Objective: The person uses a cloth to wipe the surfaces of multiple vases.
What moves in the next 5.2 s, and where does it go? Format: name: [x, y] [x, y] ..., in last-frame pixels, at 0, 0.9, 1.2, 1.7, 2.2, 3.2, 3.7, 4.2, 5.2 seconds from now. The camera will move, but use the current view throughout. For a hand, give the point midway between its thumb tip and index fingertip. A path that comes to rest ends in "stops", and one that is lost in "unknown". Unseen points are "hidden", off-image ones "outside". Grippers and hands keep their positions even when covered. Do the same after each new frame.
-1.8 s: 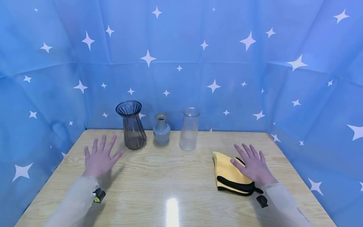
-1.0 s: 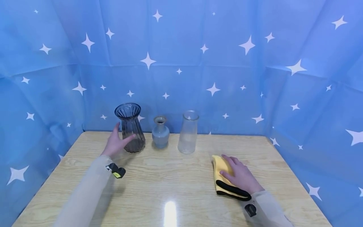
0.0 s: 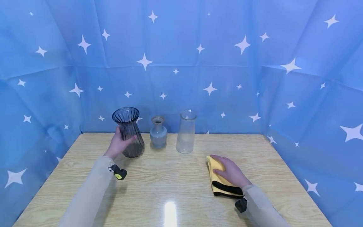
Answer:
smoky gray ribbed glass vase: [130, 134] [134, 141] [137, 143] [147, 147] [162, 153] [174, 155] stops
yellow cloth with black trim: [223, 177] [211, 176] [208, 176] [206, 178] [203, 179] [194, 171] [195, 183] [195, 188] [198, 175]
left hand: [132, 129] [138, 136] [142, 138] [151, 145] [165, 151] [181, 154] stops
right hand: [216, 164] [205, 158] [202, 158] [201, 161] [198, 161] [194, 151] [193, 161] [193, 167] [194, 156]

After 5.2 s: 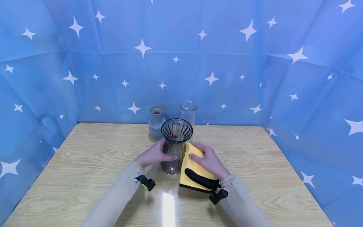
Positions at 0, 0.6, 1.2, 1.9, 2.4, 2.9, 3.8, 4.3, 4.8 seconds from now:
yellow cloth with black trim: [197, 168] [198, 153] [198, 168] [199, 178] [197, 174] [194, 157] [199, 171] [197, 179] [198, 174]
right hand: [194, 149] [201, 131] [195, 148] [193, 164] [193, 155] [198, 136] [196, 152] [195, 167] [195, 155]

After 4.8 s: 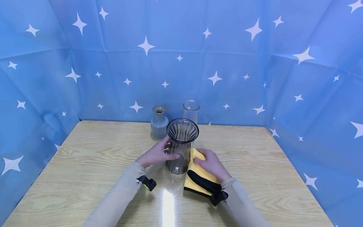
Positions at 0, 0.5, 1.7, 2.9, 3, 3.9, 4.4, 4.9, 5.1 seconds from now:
smoky gray ribbed glass vase: [180, 148] [181, 148] [182, 149] [182, 149] [183, 149] [186, 152] stops
yellow cloth with black trim: [200, 174] [202, 164] [202, 177] [206, 166] [206, 163] [209, 166] [208, 178] stops
left hand: [183, 144] [183, 146] [188, 148] [185, 146] [186, 146] [191, 150] stops
right hand: [197, 155] [200, 143] [200, 156] [202, 144] [203, 141] [205, 146] [203, 158] [203, 168] [203, 162]

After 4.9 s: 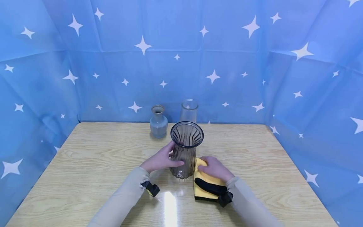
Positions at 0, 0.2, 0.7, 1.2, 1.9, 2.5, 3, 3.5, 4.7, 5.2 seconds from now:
yellow cloth with black trim: [208, 180] [209, 178] [210, 165] [209, 157] [210, 173] [208, 182] [212, 176] [213, 162] [208, 180] [208, 185]
right hand: [202, 167] [203, 161] [203, 145] [209, 136] [203, 154] [204, 168] [204, 158] [205, 140] [202, 159] [204, 171]

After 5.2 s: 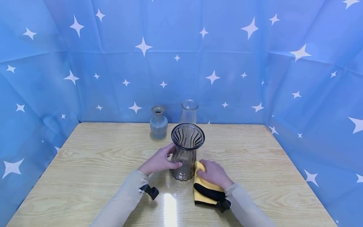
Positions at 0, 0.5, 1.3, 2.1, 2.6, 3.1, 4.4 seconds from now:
yellow cloth with black trim: [208, 185] [212, 180] [206, 165] [211, 175] [211, 182] [212, 180] [210, 164]
right hand: [204, 171] [204, 162] [209, 142] [204, 155] [204, 169] [203, 164] [207, 142]

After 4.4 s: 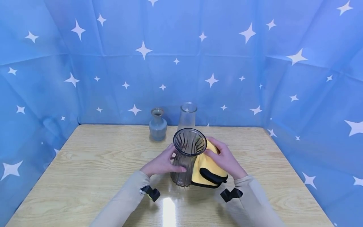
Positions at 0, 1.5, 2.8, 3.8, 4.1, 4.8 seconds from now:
yellow cloth with black trim: [209, 166] [209, 186] [206, 160] [208, 183] [208, 183] [206, 167]
right hand: [206, 144] [200, 169] [205, 137] [201, 166] [200, 167] [203, 147]

